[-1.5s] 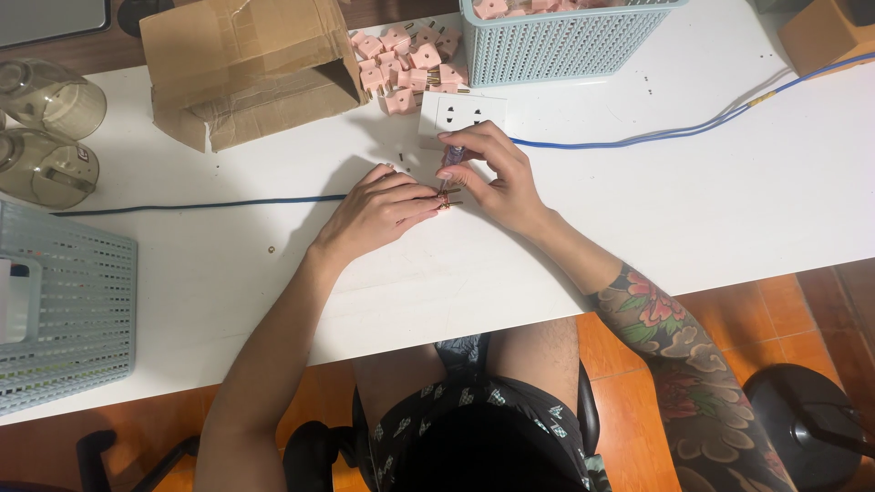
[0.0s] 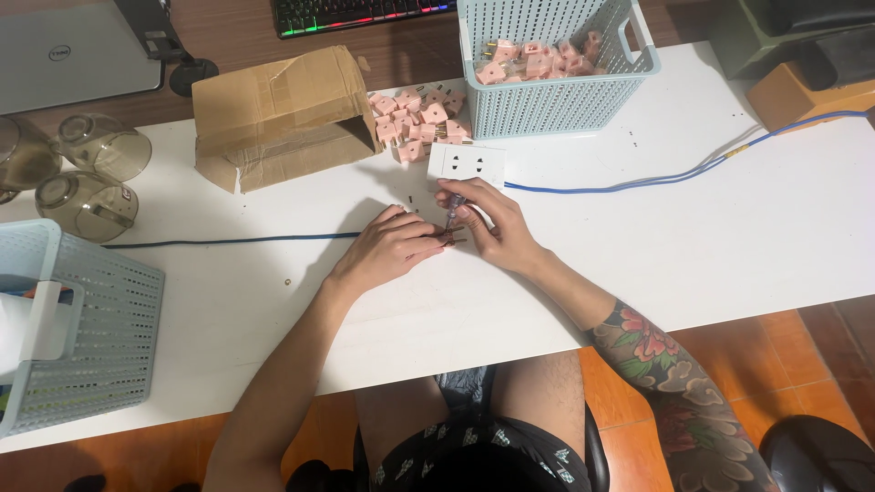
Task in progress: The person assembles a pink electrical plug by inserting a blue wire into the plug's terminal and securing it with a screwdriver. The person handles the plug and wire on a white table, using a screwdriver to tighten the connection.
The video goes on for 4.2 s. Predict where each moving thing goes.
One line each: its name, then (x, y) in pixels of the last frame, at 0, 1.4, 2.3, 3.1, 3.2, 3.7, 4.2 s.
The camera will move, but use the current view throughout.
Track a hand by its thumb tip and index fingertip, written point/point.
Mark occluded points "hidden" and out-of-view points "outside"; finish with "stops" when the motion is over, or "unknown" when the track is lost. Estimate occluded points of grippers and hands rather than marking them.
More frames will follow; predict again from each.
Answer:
right hand: (454, 210)/(438, 186) (453, 208)/(439, 188) (451, 211)/(440, 181) (453, 207)/(449, 171) stops

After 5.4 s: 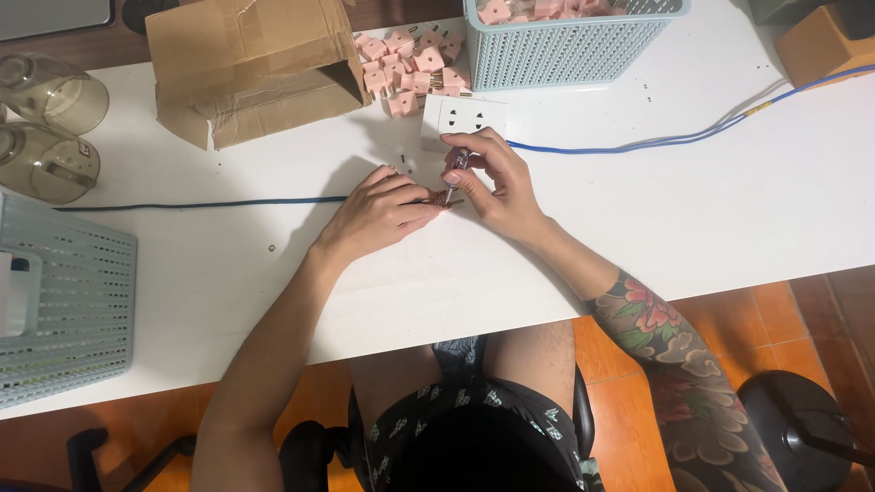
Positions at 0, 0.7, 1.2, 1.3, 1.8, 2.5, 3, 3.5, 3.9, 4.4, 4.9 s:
right hand: (449, 171)/(446, 136) (448, 175)/(445, 138) (446, 177)/(445, 142) (446, 179)/(446, 142) (445, 181)/(444, 146) (443, 183)/(440, 152) (450, 181)/(433, 156) (451, 181)/(436, 157) (452, 181)/(436, 155) (452, 179)/(433, 154) (451, 181)/(439, 148)

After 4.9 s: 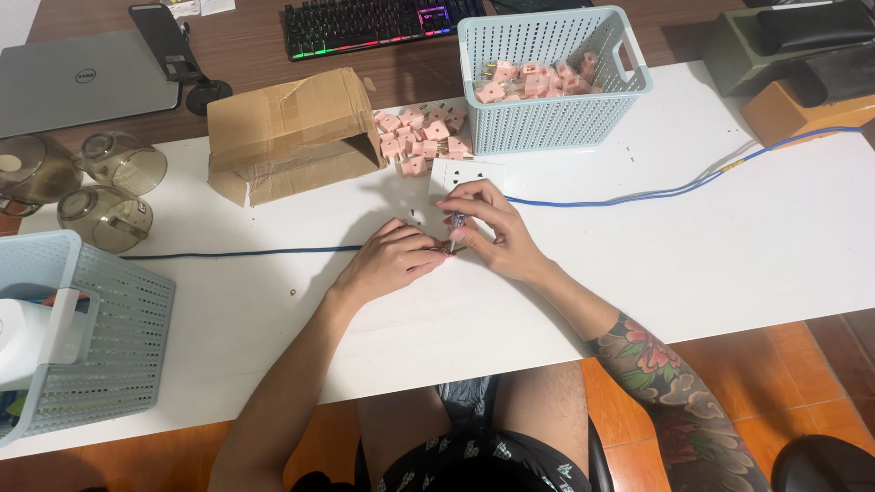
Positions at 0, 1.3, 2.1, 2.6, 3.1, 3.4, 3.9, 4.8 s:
small screwdriver with clear purple handle: (457, 224) (456, 224) (452, 232) (477, 225) (477, 240) (475, 243) (531, 220) (533, 221)
right hand: (454, 229)/(444, 201) (457, 224)/(444, 206) (456, 223)/(439, 211) (452, 226)/(450, 220) (447, 260)/(449, 249) stops

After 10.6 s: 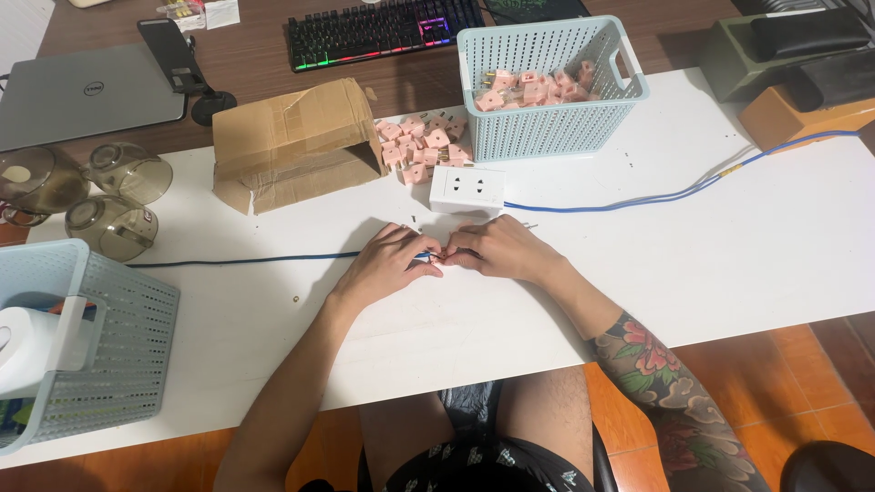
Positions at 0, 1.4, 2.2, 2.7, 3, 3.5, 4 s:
small screwdriver with clear purple handle: (530, 225) (472, 250) (465, 246) (465, 246) (465, 245) (529, 228) hidden
left hand: (439, 274)/(436, 249) (430, 252)/(437, 243) (435, 260)/(436, 243) (437, 261)/(437, 238) (436, 260)/(439, 240) (434, 239)/(433, 241) (431, 234)/(433, 239)
right hand: (445, 261)/(455, 252) (450, 264)/(457, 246) (448, 253)/(454, 247) (449, 252)/(458, 246) (447, 253)/(459, 250) (441, 244)/(449, 234) (438, 244)/(437, 236)

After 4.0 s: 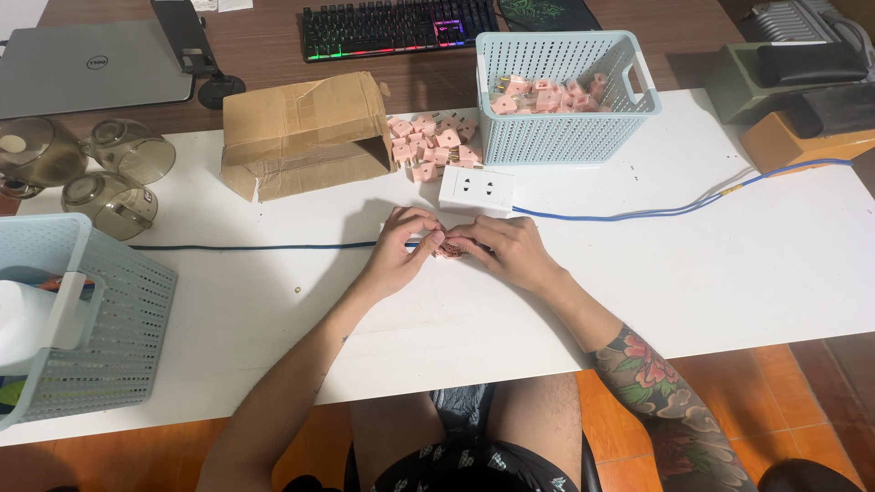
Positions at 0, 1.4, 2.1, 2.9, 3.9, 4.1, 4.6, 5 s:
left hand: (442, 234)/(443, 238) (440, 259)/(443, 239) stops
right hand: (450, 243)/(449, 236) (452, 253)/(454, 247) (449, 254)/(455, 249) (447, 255)/(463, 247) stops

